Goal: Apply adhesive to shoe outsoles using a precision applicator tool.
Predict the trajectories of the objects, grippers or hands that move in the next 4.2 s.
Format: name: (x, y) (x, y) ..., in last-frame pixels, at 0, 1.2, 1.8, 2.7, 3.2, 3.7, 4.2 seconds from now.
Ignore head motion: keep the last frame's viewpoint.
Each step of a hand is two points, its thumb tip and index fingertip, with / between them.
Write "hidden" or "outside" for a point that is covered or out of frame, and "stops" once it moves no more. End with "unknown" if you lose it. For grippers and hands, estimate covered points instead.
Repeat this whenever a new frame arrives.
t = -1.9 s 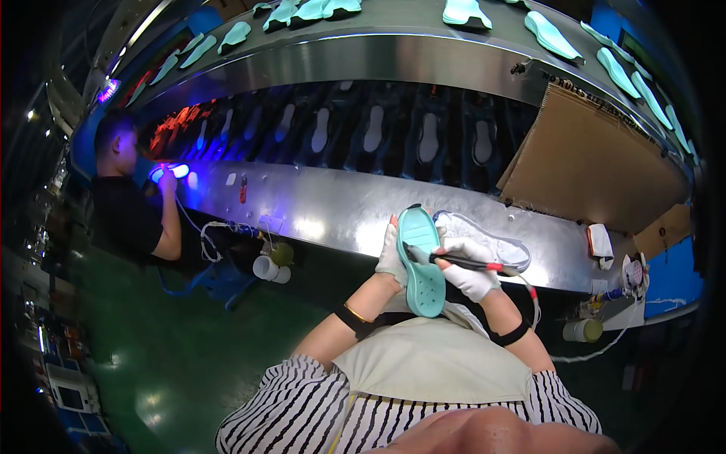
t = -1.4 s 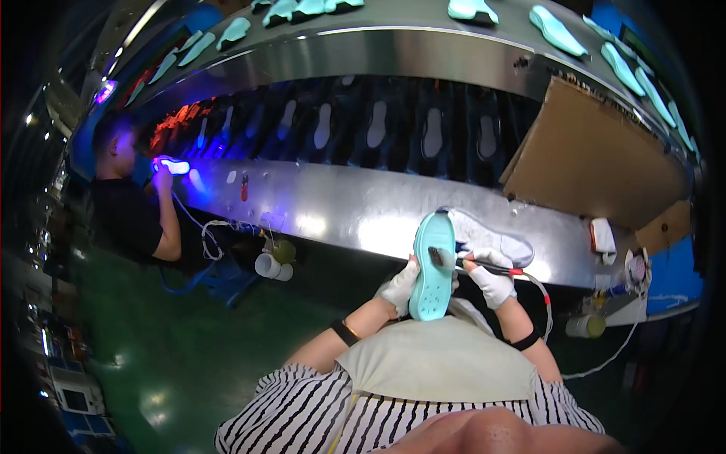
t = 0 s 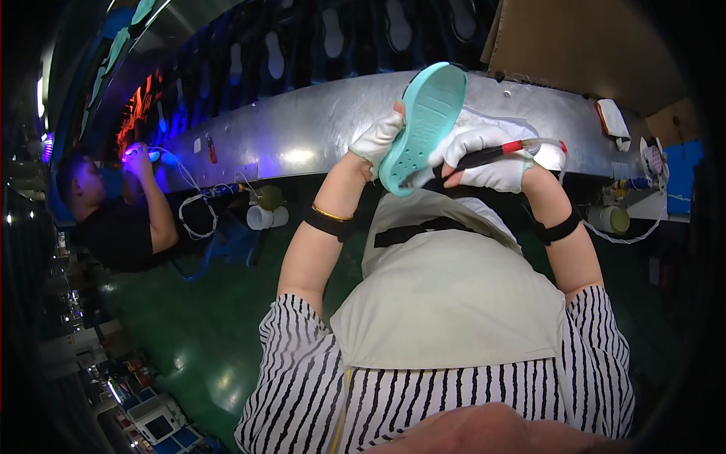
black and red adhesive applicator brush: (476, 159) (471, 123) (468, 156) (478, 156) (474, 152) (480, 147) (472, 132)
turquoise shoe outsole: (423, 127) (432, 158) (410, 140) (413, 98) (429, 94) (436, 101) (443, 121)
left hand: (394, 101)/(436, 117) (392, 125)/(435, 116) (357, 118)/(409, 107) (372, 107)/(414, 86) (381, 93)/(430, 85) (387, 85)/(431, 86) (427, 89)/(454, 113)
right hand: (452, 191)/(454, 179) (448, 121)/(451, 114) (445, 165)/(446, 155) (450, 159)/(454, 153) (451, 156)/(453, 150) (456, 159)/(458, 141) (461, 161)/(454, 144)

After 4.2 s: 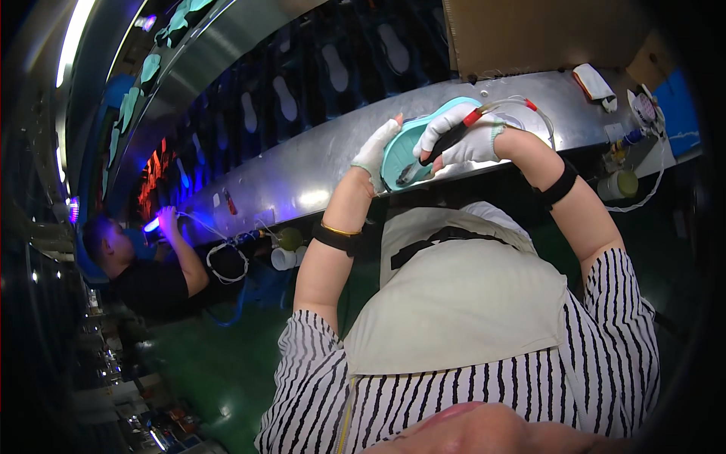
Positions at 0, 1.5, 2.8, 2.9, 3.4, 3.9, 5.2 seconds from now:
black and red adhesive applicator brush: (445, 141) (457, 112) (532, 100) (532, 101) (511, 98) (513, 108) (473, 134)
turquoise shoe outsole: (420, 138) (385, 133) outside outside outside outside hidden
turquoise shoe outsole: hidden hidden hidden outside (190, 9) (183, 4) (397, 202)
turquoise shoe outsole: hidden hidden (171, 19) (171, 19) (167, 33) (155, 50) hidden
left hand: (397, 114)/(430, 128) (347, 141)/(386, 124) outside outside (197, 37)/(190, 43) (208, 9)/outside (349, 152)/(413, 142)
right hand: (441, 171)/(431, 157) (436, 120)/(438, 115) (525, 102)/(525, 94) (527, 103)/(526, 94) (507, 99)/(506, 92) (503, 107)/(503, 101) (460, 141)/(459, 124)

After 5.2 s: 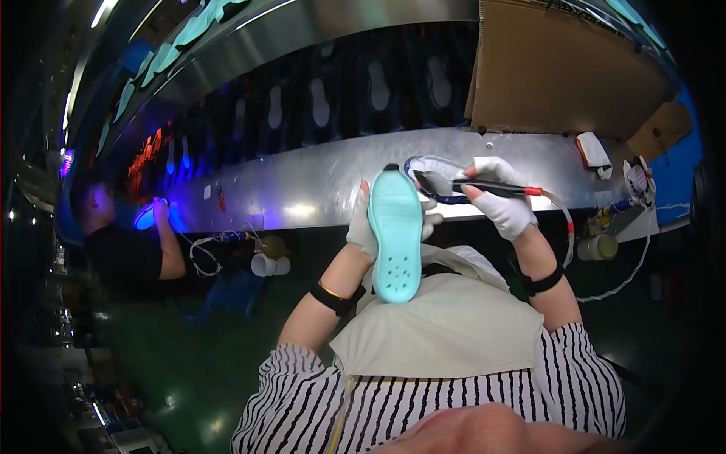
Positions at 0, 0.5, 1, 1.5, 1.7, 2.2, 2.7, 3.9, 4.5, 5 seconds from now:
black and red adhesive applicator brush: (479, 185) (447, 189) (440, 218) (457, 231) (461, 220) (450, 221) (458, 223) (448, 181) (446, 213) (456, 192)
turquoise shoe outsole: (396, 234) (427, 217) (406, 219) (409, 214) (396, 199) (375, 178) (406, 184) (414, 205) (391, 192) (386, 176)
left hand: (361, 178)/(421, 180) (376, 176)/(416, 167) (359, 179)/(402, 166) (376, 208)/(429, 205) (364, 198)/(418, 181) (337, 186)/(389, 155) (372, 172)/(426, 172) (386, 190)/(416, 179) (363, 181)/(395, 163) (347, 176)/(387, 153)
right hand: (466, 189)/(468, 174) (427, 191)/(429, 173) (423, 223)/(424, 210) (440, 234)/(442, 226) (440, 222)/(443, 215) (430, 225)/(433, 218) (445, 245)/(442, 235) (430, 178)/(432, 166) (424, 216)/(426, 207) (436, 193)/(436, 187)

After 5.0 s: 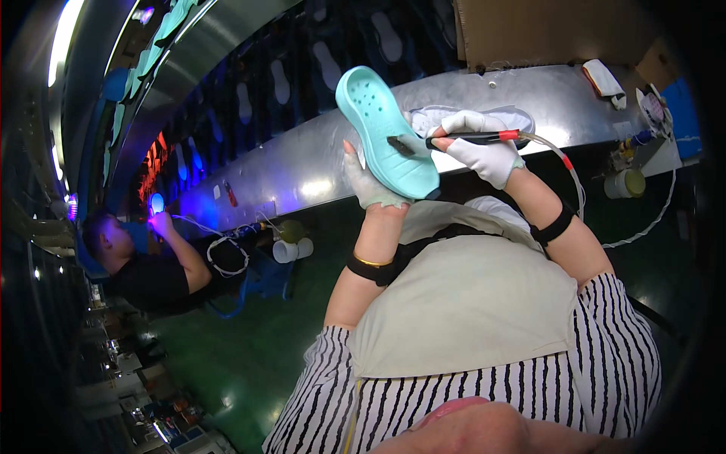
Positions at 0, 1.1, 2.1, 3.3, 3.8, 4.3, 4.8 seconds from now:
black and red adhesive applicator brush: (463, 138) (458, 154) (451, 154) (462, 134) (482, 115) (550, 106) (550, 99)
turquoise shoe outsole: (385, 134) (407, 116) (391, 114) (397, 119) (386, 99) outside outside
left hand: (342, 142)/(380, 110) (363, 113)/(411, 103) (347, 122)/(398, 102) (360, 129)/(403, 109) (343, 107)/(383, 89) outside outside
right hand: (441, 143)/(439, 136) (442, 172)/(439, 154) (426, 174)/(427, 167) (438, 136)/(440, 122) (458, 122)/(464, 119) (521, 107)/(531, 101) (524, 100)/(532, 91)

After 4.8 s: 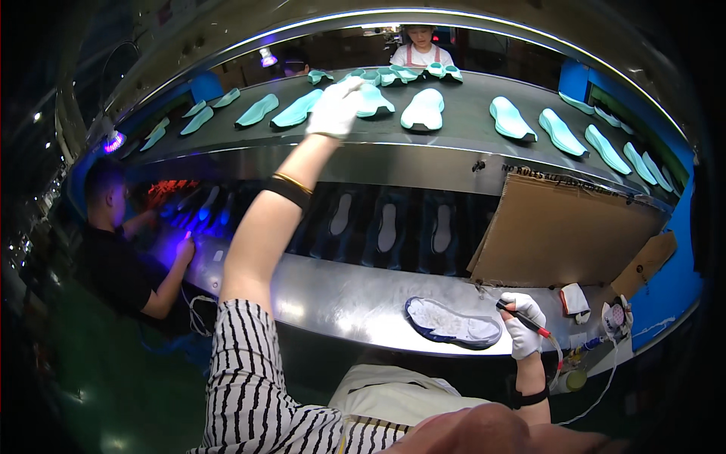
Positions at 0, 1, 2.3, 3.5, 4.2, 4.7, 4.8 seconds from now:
black and red adhesive applicator brush: (518, 316) (500, 311) (500, 323) (455, 319) (438, 327) (446, 350) (450, 353)
turquoise shoe outsole: hidden hidden (365, 373) (415, 340) (413, 331) (405, 351) (409, 350)
left hand: (362, 98)/(364, 87) (325, 111)/(338, 88) (336, 323)/(382, 323) (381, 307)/(411, 301) (387, 299)/(414, 292) (380, 323)/(424, 330) (388, 335)/(425, 339)
right hand: (500, 313)/(507, 309) (482, 310)/(488, 302) (489, 324)/(495, 312) (438, 317)/(444, 308) (423, 325)/(425, 314) (430, 352)/(433, 346) (431, 355)/(435, 349)

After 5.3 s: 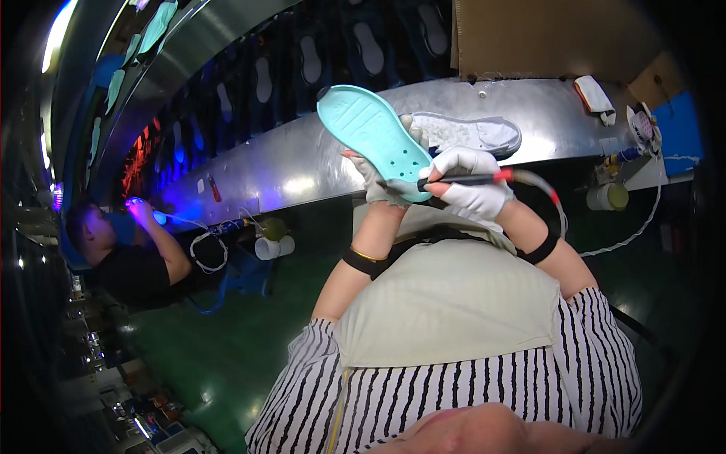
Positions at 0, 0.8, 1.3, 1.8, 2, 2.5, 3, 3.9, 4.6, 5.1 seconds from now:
black and red adhesive applicator brush: (454, 180) (452, 183) (475, 148) (466, 116) (456, 146) (452, 163) (449, 176) (458, 150) (446, 155) (464, 125)
turquoise shoe outsole: (375, 141) (404, 141) (380, 113) (423, 164) (418, 162) (395, 149) (381, 134) (400, 112) (418, 130) (407, 125)
left hand: (341, 157)/(387, 117) (368, 124)/(424, 131) (345, 111)/(381, 104) (386, 143)/(428, 130) (380, 145)/(417, 134) (358, 136)/(395, 118) (339, 127)/(382, 106) (356, 118)/(404, 101) (380, 107)/(418, 118) (374, 108)/(413, 116)
right hand: (435, 185)/(436, 176) (441, 209)/(438, 198) (457, 178)/(456, 166) (442, 119)/(448, 109) (432, 144)/(435, 132) (430, 176)/(431, 163) (428, 182)/(429, 174) (432, 163)/(434, 156) (436, 179)/(428, 165) (453, 149)/(447, 133)

